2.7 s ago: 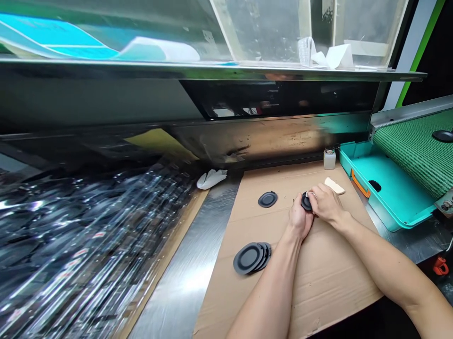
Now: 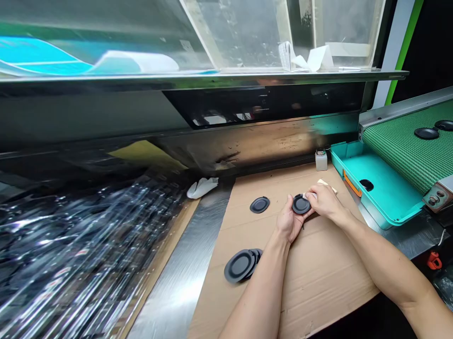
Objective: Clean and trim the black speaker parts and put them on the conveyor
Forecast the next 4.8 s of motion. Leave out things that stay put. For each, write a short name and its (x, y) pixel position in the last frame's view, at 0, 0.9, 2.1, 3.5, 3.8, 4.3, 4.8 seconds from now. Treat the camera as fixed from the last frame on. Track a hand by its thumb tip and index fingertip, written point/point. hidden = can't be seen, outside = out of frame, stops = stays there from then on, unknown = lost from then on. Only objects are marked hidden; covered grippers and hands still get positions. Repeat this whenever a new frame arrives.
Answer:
black round speaker part: (301, 204) (288, 202) (292, 199) (295, 203) (295, 204) (288, 200) (286, 200)
small white cloth: (306, 196) (320, 213) (320, 213) (320, 213) (320, 213) (320, 213) (314, 212)
cream half-round sponge: (326, 186) (316, 185) (300, 197) (303, 197) (311, 189) (320, 192) (325, 192)
left hand: (291, 195)/(304, 194) (275, 194)/(292, 193) (283, 193)/(294, 188) (286, 196)/(297, 192) (284, 197)/(296, 193) (276, 197)/(290, 191) (272, 196)/(286, 191)
right hand: (308, 193)/(307, 197) (315, 191)/(313, 184) (298, 206)/(302, 189) (302, 198)/(300, 196) (312, 188)/(312, 185) (322, 185)/(323, 182) (316, 209)/(319, 207)

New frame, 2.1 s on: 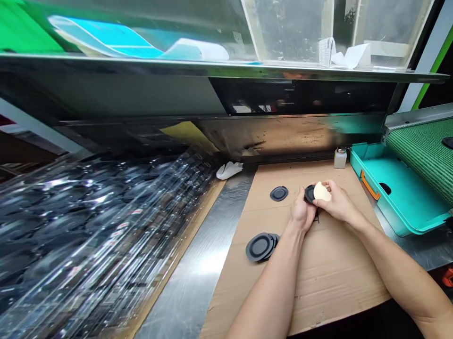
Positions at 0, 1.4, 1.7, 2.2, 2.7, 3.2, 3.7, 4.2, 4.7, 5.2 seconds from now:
black round speaker part: (311, 194) (313, 197) (313, 198) (307, 194) (305, 194) (313, 199) (313, 199) (318, 202) (323, 205) (324, 206)
small white cloth: (338, 211) (338, 211) (338, 211) (338, 211) (332, 209) (312, 191) (329, 186) (321, 194) (326, 196) (328, 199)
cream half-round sponge: (321, 192) (324, 192) (331, 187) (338, 191) (345, 192) stops
left hand: (303, 187)/(314, 184) (305, 190)/(316, 187) (303, 191)/(315, 188) (295, 189)/(309, 186) (292, 188)/(306, 185) (306, 189)/(316, 184) (304, 191)/(319, 190) unknown
right hand: (316, 201)/(321, 186) (321, 194)/(319, 192) (331, 186)/(330, 183) (340, 184)/(341, 182) (332, 206)/(335, 205) (315, 194)/(313, 194) (330, 187)/(328, 186) (323, 195)/(324, 198) (325, 196)/(325, 202) (326, 198)/(327, 204)

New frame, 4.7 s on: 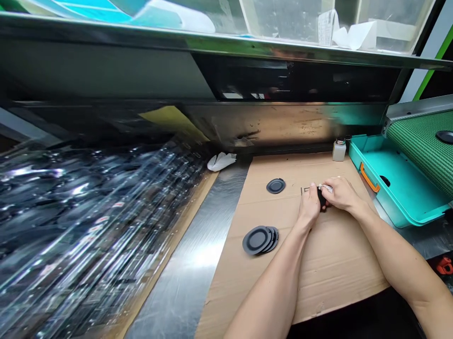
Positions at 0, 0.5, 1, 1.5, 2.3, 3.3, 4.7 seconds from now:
black round speaker part: (321, 197) (323, 198) (314, 195) (315, 194) (314, 192) (315, 180) (330, 202)
small white cloth: (325, 188) (327, 191) (319, 190) (332, 181) (318, 213) (335, 234) (335, 234)
left hand: (315, 181)/(326, 198) (319, 185)/(328, 200) (310, 182)/(318, 190) (308, 179)/(321, 188) (302, 177)/(316, 186) (312, 179)/(311, 175) (338, 209)/(331, 188)
right hand: (324, 188)/(324, 194) (324, 190)/(325, 196) (321, 189)/(322, 193) (328, 181)/(327, 184) (322, 209)/(321, 214) (333, 188)/(337, 178) (331, 185)/(335, 178)

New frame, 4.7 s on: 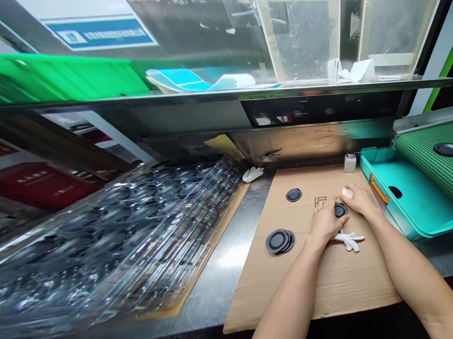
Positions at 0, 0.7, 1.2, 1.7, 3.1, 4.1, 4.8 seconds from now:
black round speaker part: (340, 210) (291, 182) (289, 186) (287, 190) stops
black round speaker part: (444, 149) (444, 149) (444, 149) (394, 163) (324, 196) (329, 199) (327, 198)
cream half-round sponge: (348, 192) (348, 193) (353, 193) hidden (320, 197) (335, 200) (331, 190)
left hand: (348, 217)/(341, 198) (297, 189)/(294, 176) (383, 147)/(376, 140) (397, 156)/(385, 158) (321, 191)/(327, 188) (323, 190)/(333, 190) (322, 192)/(333, 187)
right hand: (342, 195)/(346, 188) (340, 196)/(344, 191) (341, 197)/(343, 193) (345, 194)/(345, 189) (324, 200)/(324, 193) (332, 200)/(329, 200) (329, 194)/(336, 192)

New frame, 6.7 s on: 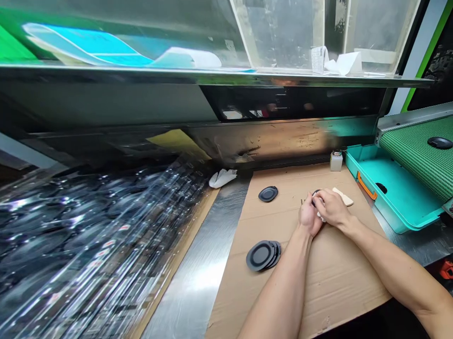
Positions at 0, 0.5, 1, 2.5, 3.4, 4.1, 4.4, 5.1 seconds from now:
black round speaker part: (316, 197) (314, 198) (319, 201) (318, 198) (318, 201) (309, 196) (307, 196) (314, 197)
small white cloth: (321, 215) (316, 200) (322, 190) (322, 205) (324, 190) (340, 236) stops
cream half-round sponge: (343, 197) (343, 197) (343, 197) (343, 197) (343, 197) (336, 193) (333, 191) (321, 185)
left hand: (311, 193)/(323, 189) (304, 194)/(317, 188) (313, 194)/(323, 189) (313, 195)/(319, 185) (314, 195)/(322, 188) (299, 191)/(309, 186) (299, 193)/(308, 186) (307, 192)/(315, 184)
right hand: (316, 199)/(314, 202) (318, 202)/(317, 202) (323, 192)/(322, 194) (319, 199)/(317, 204) (322, 193)/(321, 194) (328, 192)/(333, 202) (332, 194)/(331, 189) (318, 195)/(317, 186)

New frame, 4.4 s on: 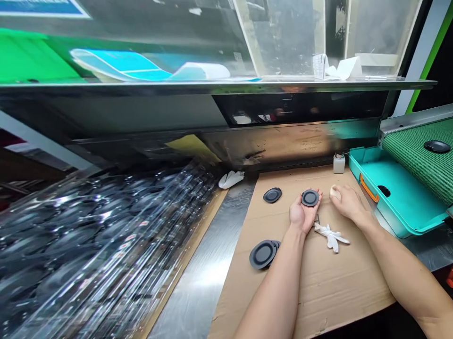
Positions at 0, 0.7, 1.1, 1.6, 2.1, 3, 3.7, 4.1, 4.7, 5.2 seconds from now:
black round speaker part: (309, 198) (315, 199) (312, 201) (313, 200) (314, 198) (314, 202) (321, 211) (321, 209) (324, 211) (327, 211)
small white cloth: (331, 236) (331, 236) (331, 236) (331, 236) (331, 236) (325, 198) (324, 203) (325, 202) (325, 204) (329, 203)
cream half-round sponge: (335, 193) (323, 187) (316, 197) (313, 197) (334, 195) hidden hidden (333, 191) stops
left hand: (302, 194)/(310, 188) (309, 194)/(317, 186) (312, 195)/(321, 189) (308, 195)/(318, 189) (304, 196)/(315, 188) (305, 191)/(320, 195) (316, 193)/(328, 210) (315, 193)/(327, 210) (321, 196)/(329, 213) (321, 199)/(330, 213)
right hand: (334, 196)/(333, 191) (319, 197)/(319, 188) (317, 198)/(315, 191) (315, 199)/(315, 192) (337, 192)/(335, 191) (327, 196)/(325, 201) (324, 202)/(325, 206) stops

